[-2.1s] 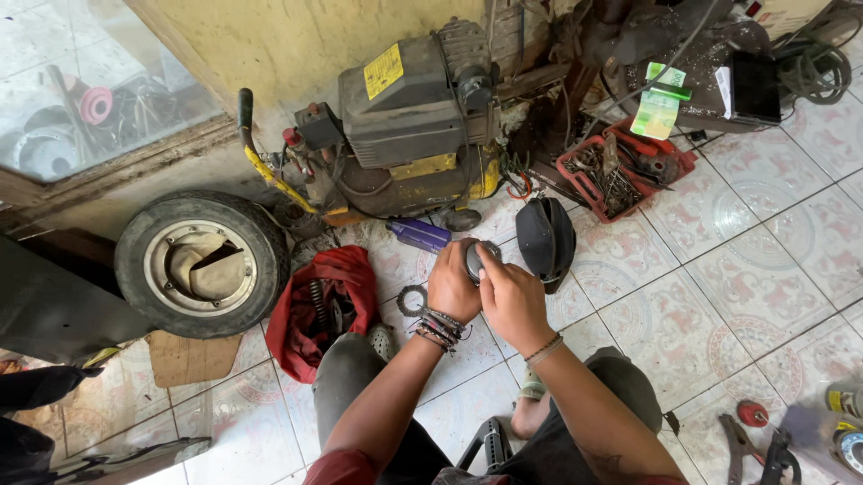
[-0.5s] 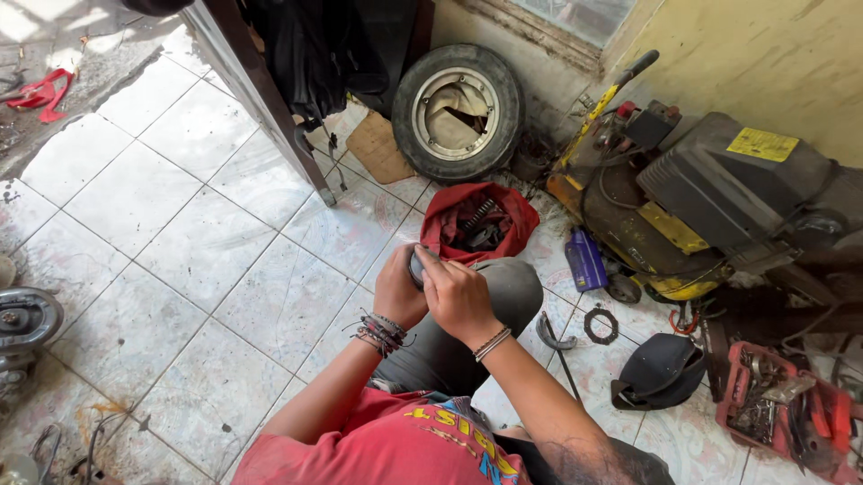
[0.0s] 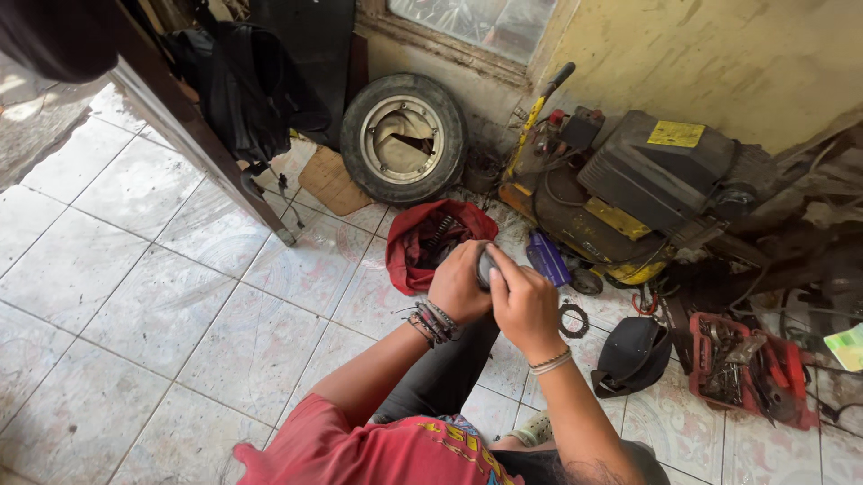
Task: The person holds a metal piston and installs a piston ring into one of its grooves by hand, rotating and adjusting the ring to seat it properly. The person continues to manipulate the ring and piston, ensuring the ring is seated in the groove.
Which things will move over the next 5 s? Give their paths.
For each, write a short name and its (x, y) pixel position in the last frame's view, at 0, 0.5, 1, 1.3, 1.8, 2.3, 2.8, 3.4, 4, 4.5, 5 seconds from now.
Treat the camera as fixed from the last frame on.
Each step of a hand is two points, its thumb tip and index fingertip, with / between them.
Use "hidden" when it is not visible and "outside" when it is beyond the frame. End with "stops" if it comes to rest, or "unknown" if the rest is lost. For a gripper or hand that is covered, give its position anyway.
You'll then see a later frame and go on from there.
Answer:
grey metal piston: (487, 267) (639, 278) (654, 287) (667, 298) (676, 318) (707, 319) (663, 328) (672, 329) (686, 352) (676, 351) (673, 344)
left hand: (501, 284)/(496, 247) (652, 301)/(651, 259) (672, 305)/(670, 272) (682, 316)/(685, 283) (683, 335)/(693, 302) (712, 344)/(731, 300) (676, 349)/(686, 315) (685, 353)/(695, 318) (703, 371)/(704, 344) (687, 360)/(696, 343) (685, 371)/(690, 332)
right hand: (494, 271)/(485, 245) (657, 287)/(655, 265) (682, 293)/(683, 272) (701, 302)/(699, 282) (721, 324)/(719, 306) (805, 367)/(823, 348) (690, 347)/(695, 326) (713, 346)/(712, 324) (712, 367)/(718, 346) (694, 364)/(688, 343) (726, 377)/(729, 356)

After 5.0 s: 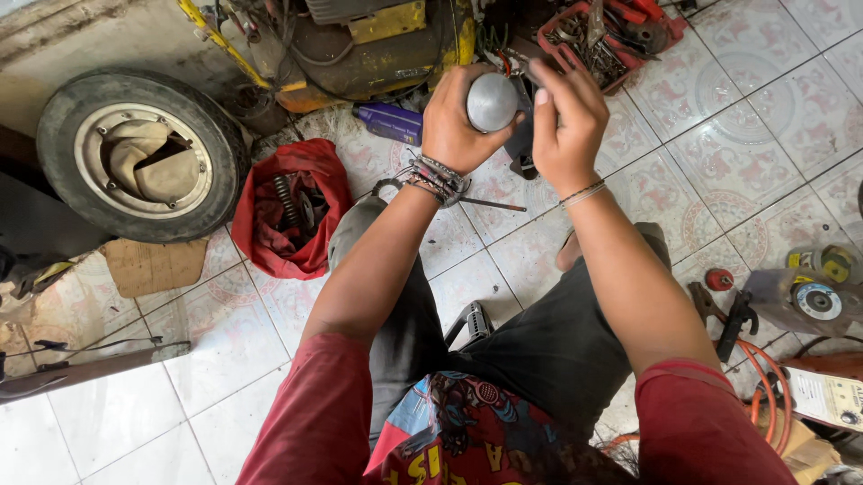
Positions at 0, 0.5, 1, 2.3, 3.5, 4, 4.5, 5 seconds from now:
grey metal piston: (491, 102) (490, 112) (487, 120) (495, 141) (474, 148) (469, 146) stops
small dark piston ring piece: hidden hidden hidden (530, 134) (498, 138) (498, 141) (498, 145) (501, 130)
left hand: (522, 115)/(491, 75) (514, 122)/(492, 88) (523, 135)/(491, 91) (512, 161)/(499, 123) (477, 169)/(469, 131) (478, 159)/(474, 129) (475, 154)/(466, 122) (469, 147)/(464, 134)
right hand: (546, 86)/(532, 63) (524, 108)/(506, 85) (561, 88)/(547, 64) (516, 125)/(507, 122) (485, 132)/(480, 129) (474, 146)/(470, 146) (482, 129)/(482, 125) (470, 144)/(469, 145)

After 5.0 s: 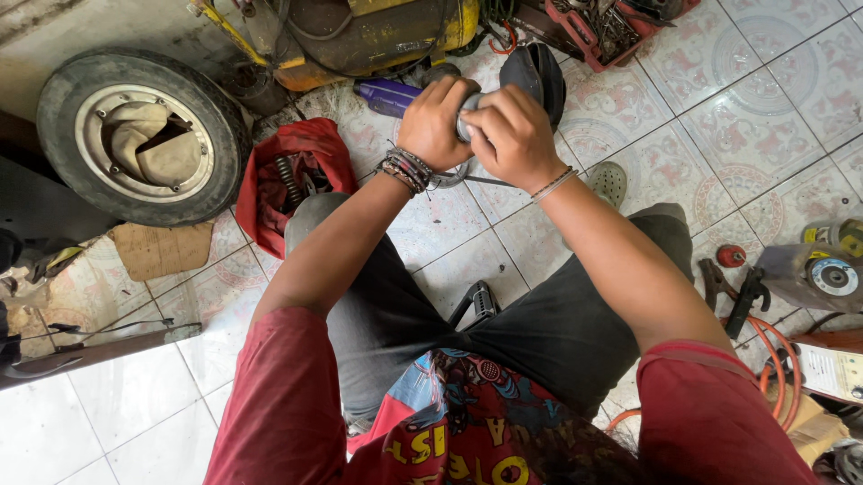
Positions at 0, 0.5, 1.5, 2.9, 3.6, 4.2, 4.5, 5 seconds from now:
grey metal piston: (471, 117) (474, 101) (481, 105) (483, 127) (481, 129) (503, 121) (486, 125) (482, 128)
small dark piston ring piece: (504, 102) (507, 87) (515, 111) (504, 145) (502, 142) (541, 101) (520, 121) (505, 137)
left hand: (472, 121)/(466, 107) (503, 117)/(471, 75) (497, 105)/(482, 79) (495, 127)/(484, 105) (491, 125)/(482, 105) (508, 141)/(494, 97) (506, 129)/(487, 94) (489, 130)/(482, 106)
right hand: (472, 117)/(472, 118) (498, 88)/(496, 83) (499, 95)/(494, 89) (488, 125)/(483, 121) (488, 122)/(483, 120) (531, 92)/(527, 86) (506, 107)/(499, 102) (492, 117)/(488, 117)

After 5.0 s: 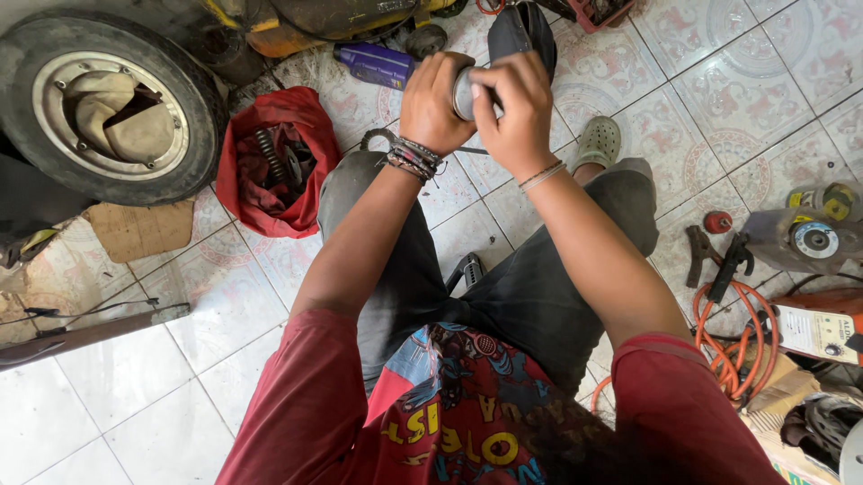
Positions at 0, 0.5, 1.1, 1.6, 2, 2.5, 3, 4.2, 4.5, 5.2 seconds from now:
small dark piston ring piece: (494, 101) (478, 113) (482, 111) (493, 102) (498, 95) (486, 108) (483, 104) (485, 102) (487, 101) (501, 96)
right hand: (479, 80)/(475, 80) (464, 94)/(458, 91) (467, 90)/(462, 92) (478, 78)/(472, 77) (483, 76)/(476, 74) (468, 89)/(468, 84) (464, 87)/(464, 82) (467, 86)/(464, 80) (470, 81)/(465, 77) (485, 75)/(479, 73)

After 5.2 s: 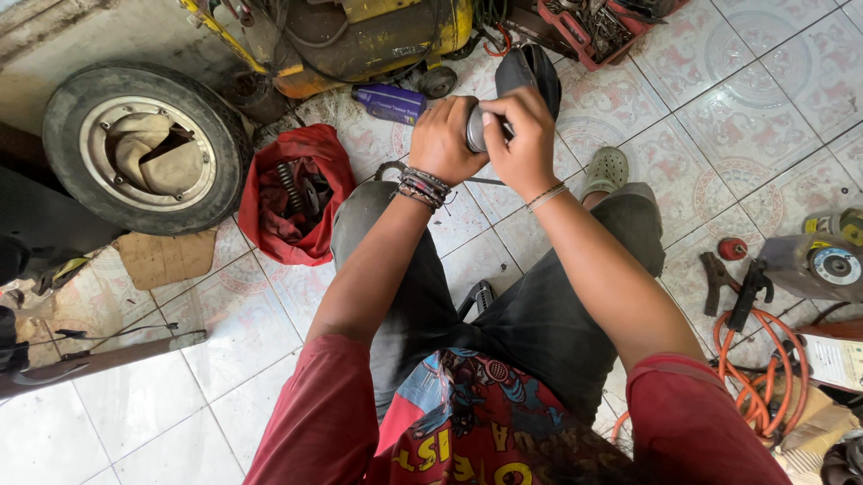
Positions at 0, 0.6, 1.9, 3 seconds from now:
small dark piston ring piece: (504, 128) (495, 127) (505, 126) (483, 140)
left hand: (488, 137)/(474, 110) (482, 130)/(463, 109) (486, 128)/(468, 107) (466, 131)/(465, 104)
right hand: (489, 109)/(484, 107) (480, 108)/(473, 105) (488, 110)/(481, 108) (468, 125)/(466, 121)

